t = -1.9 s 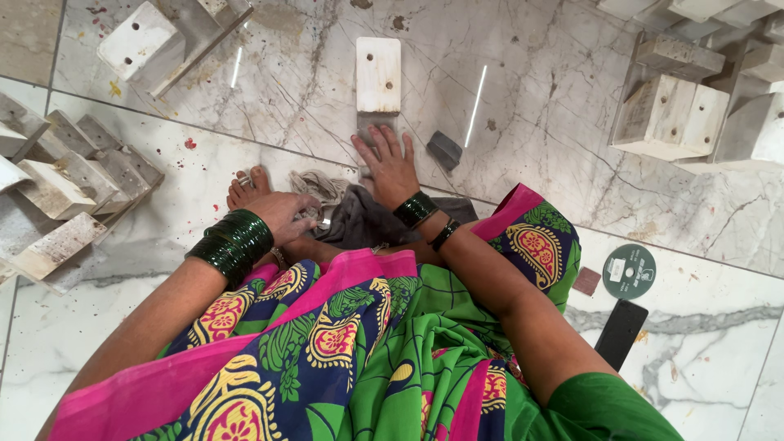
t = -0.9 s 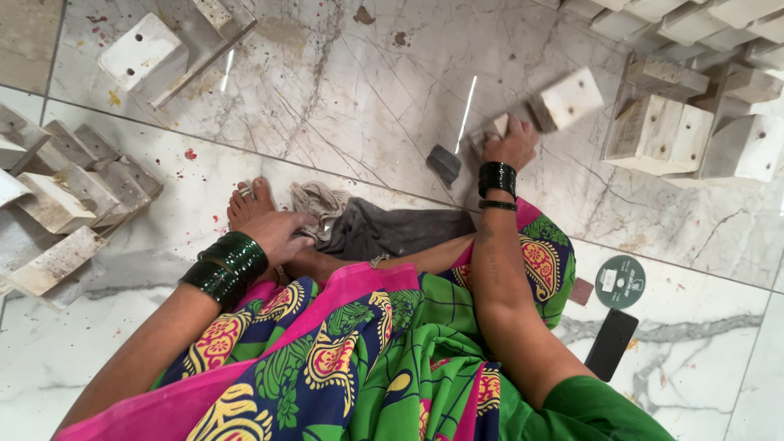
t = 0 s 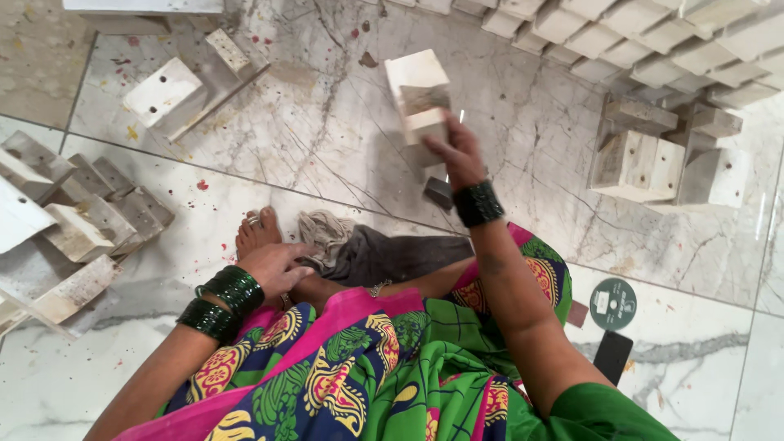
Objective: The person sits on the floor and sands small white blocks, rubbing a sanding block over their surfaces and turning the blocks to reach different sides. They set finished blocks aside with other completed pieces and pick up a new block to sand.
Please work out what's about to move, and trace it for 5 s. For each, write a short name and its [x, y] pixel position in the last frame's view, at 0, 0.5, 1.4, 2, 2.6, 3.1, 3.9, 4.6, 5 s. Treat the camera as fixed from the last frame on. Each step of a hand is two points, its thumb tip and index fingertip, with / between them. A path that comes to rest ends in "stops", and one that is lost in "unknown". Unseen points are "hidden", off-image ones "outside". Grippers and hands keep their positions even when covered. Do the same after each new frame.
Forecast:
white block assembly with drilled holes: [420, 104] [438, 157] [448, 242] [623, 187] [572, 198] [533, 175] [664, 190] [633, 152] [633, 152]
left hand: [310, 271]/[318, 250] [338, 262]/[342, 233] [324, 269]/[332, 251] [304, 260]/[313, 244] [301, 257]/[316, 242] [305, 261]/[318, 245] [290, 262]/[304, 247] [286, 269]/[300, 250] [290, 258]/[296, 242]
right hand: [425, 137]/[429, 108] [467, 166]/[454, 158] [490, 266]/[480, 226] [602, 253]/[609, 225] [618, 186]/[627, 171] [537, 217]/[584, 182] [659, 187]/[720, 179] [457, 196]/[452, 178] [333, 263]/[318, 255]

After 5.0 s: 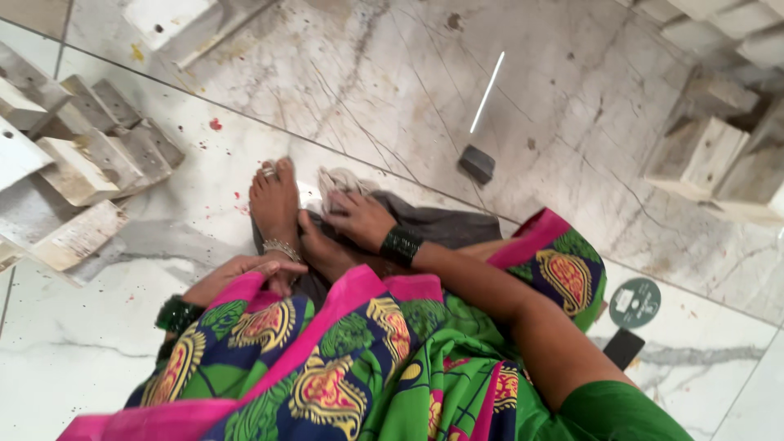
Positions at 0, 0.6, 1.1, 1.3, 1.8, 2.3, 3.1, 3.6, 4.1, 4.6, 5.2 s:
white block assembly with drilled holes: [190, 21] [190, 21] [190, 21] [190, 21] [190, 21] [190, 21] [190, 21] [190, 21] [190, 21] [190, 21] outside
crumpled beige rag: [341, 189] [331, 16] [377, 157] [363, 38] [242, 81] outside outside [599, 76] outside outside outside
left hand: [297, 221]/[305, 203] [286, 158]/[279, 146] [289, 165]/[284, 157] [288, 167]/[285, 157] [289, 167]/[284, 157] [291, 168]/[285, 157] [288, 171]/[282, 164] [292, 172]/[284, 166] [294, 171]/[287, 163] [291, 173]/[285, 164] [292, 165]/[283, 158]
right hand: [343, 227]/[328, 216] [345, 27]/[314, 17] [403, 176]/[380, 174] [380, 73]/[350, 64] [264, 110]/[233, 97] [358, 26]/[319, 4] [413, 14]/outside [592, 79]/[623, 56] outside outside outside

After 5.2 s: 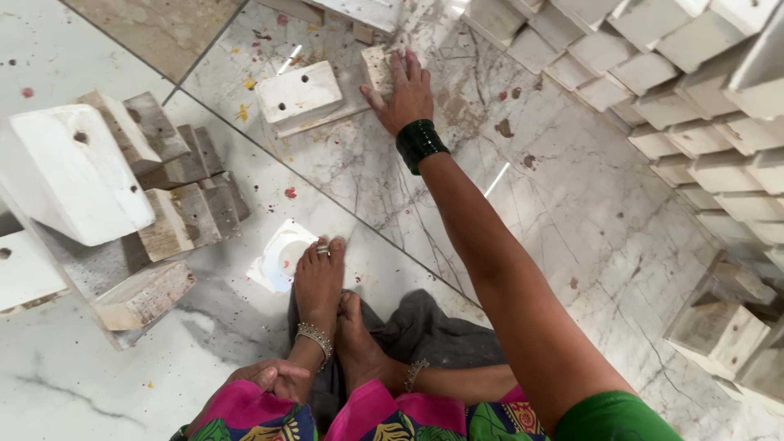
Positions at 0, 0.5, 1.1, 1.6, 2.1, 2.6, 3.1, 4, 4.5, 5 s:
white block assembly with drilled holes: [331, 93] [347, 143] [411, 107] [406, 124] [468, 232] [486, 220] [473, 235] [463, 250] [500, 298] [429, 291]
crumpled beige rag: [416, 59] [408, 129] [465, 157] [453, 208] [506, 330] [496, 313] [481, 322] [474, 331] [489, 373] [475, 364]
left hand: [337, 251]/[331, 241] [337, 249]/[331, 237] [339, 248]/[331, 240] [338, 253]/[332, 241] [332, 249]/[323, 240] [325, 391]/[320, 348] outside [354, 259]/[347, 242] [485, 389]/[536, 335] [400, 317]/[425, 290]
right hand: [363, 85]/[397, 44] [394, 142]/[410, 103] [457, 132]/[468, 110] [431, 169]/[446, 144] [504, 287]/[496, 262] [500, 268]/[494, 247] [498, 281]/[485, 258] [497, 291]/[478, 268] [499, 313]/[466, 289] [459, 317]/[446, 287]

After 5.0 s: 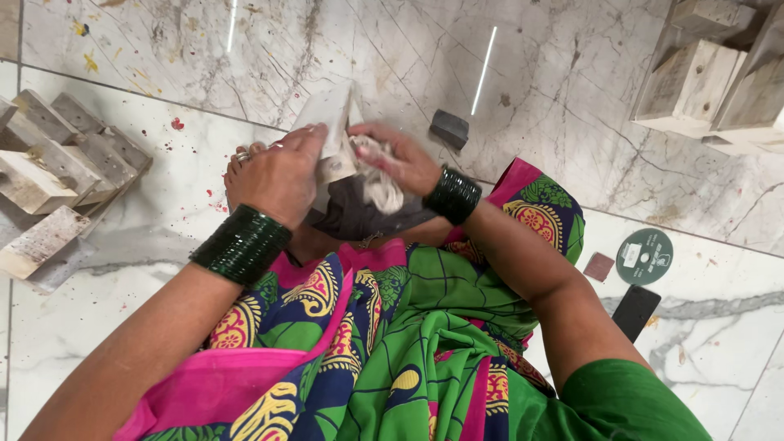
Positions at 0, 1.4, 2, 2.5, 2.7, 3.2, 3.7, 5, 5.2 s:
white block assembly with drilled holes: [327, 137] [332, 170] [311, 164] [309, 161] [323, 165] [317, 168] [309, 181] stops
crumpled beige rag: [377, 178] [419, 80] stops
dark grey sanding block: [448, 129] [400, 96] [351, 138] [346, 122] [356, 115] [351, 131] [327, 139] [337, 139] [336, 139]
left hand: [302, 169]/[318, 136] [300, 175]/[300, 151] [281, 163]/[275, 142] [277, 161]/[271, 139] [289, 167]/[287, 143] [291, 174]/[289, 149] [290, 178]/[290, 155] [277, 179]/[272, 157] [278, 181]/[273, 159]
right hand: [364, 149]/[352, 131] [399, 103]/[398, 89] [350, 138]/[348, 133] [344, 124]/[345, 114] [342, 109]/[347, 96] [344, 117]/[354, 110] [318, 152]/[315, 120] [345, 142]/[327, 125] [345, 141]/[326, 122]

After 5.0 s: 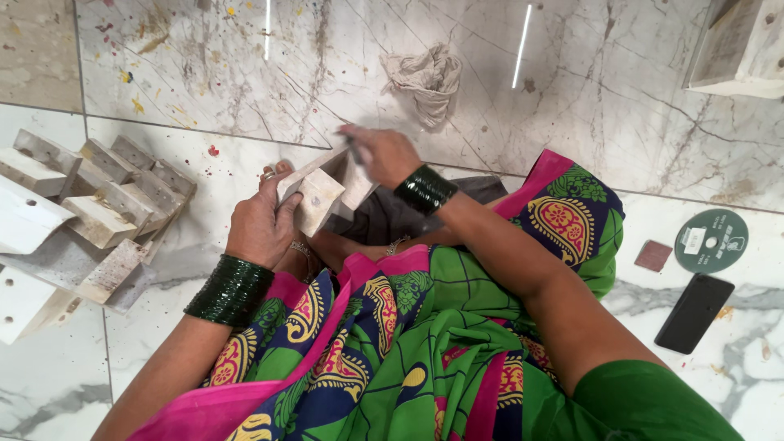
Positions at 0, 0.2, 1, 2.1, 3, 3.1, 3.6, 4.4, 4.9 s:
dark grey sanding block: [355, 147] [353, 148] [340, 151] [308, 178] [313, 170] [318, 157] [308, 173] [364, 137] [343, 135]
left hand: [297, 196]/[291, 175] [298, 197]/[292, 177] [290, 195]/[281, 169] [305, 206]/[290, 187] [313, 196]/[288, 165] [313, 197]/[299, 171] [307, 199]/[293, 176] [303, 206]/[298, 183] [302, 205]/[296, 180]
right hand: [364, 148]/[344, 133] [363, 147]/[342, 131] [359, 152]/[338, 136] [330, 185]/[296, 168] [339, 184]/[304, 159] [343, 177]/[315, 153] [340, 182]/[307, 161] [364, 147]/[346, 136] [357, 151]/[335, 131]

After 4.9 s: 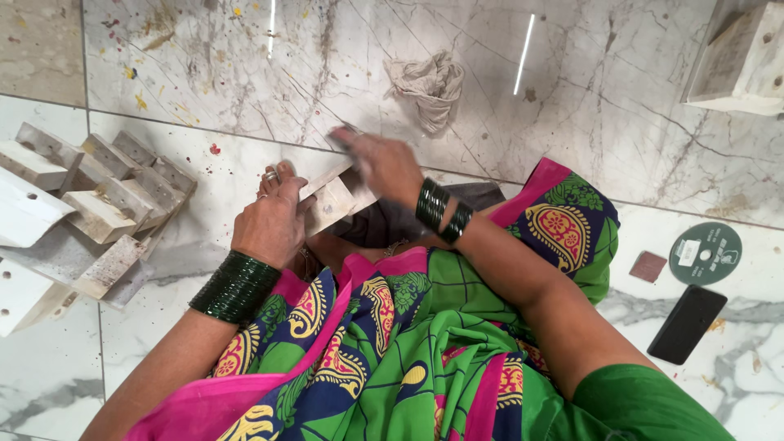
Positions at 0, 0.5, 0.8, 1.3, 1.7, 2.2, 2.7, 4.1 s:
dark grey sanding block: [345, 138] [342, 142] [349, 137] [354, 133] [368, 130] [360, 133] [353, 139] [363, 139]
right hand: [359, 154]/[338, 134] [353, 156]/[335, 139] [362, 152]/[340, 133] [364, 148]/[345, 126] [373, 138]/[358, 119] [364, 144]/[347, 122] [357, 150]/[340, 127] [359, 148]/[342, 133]

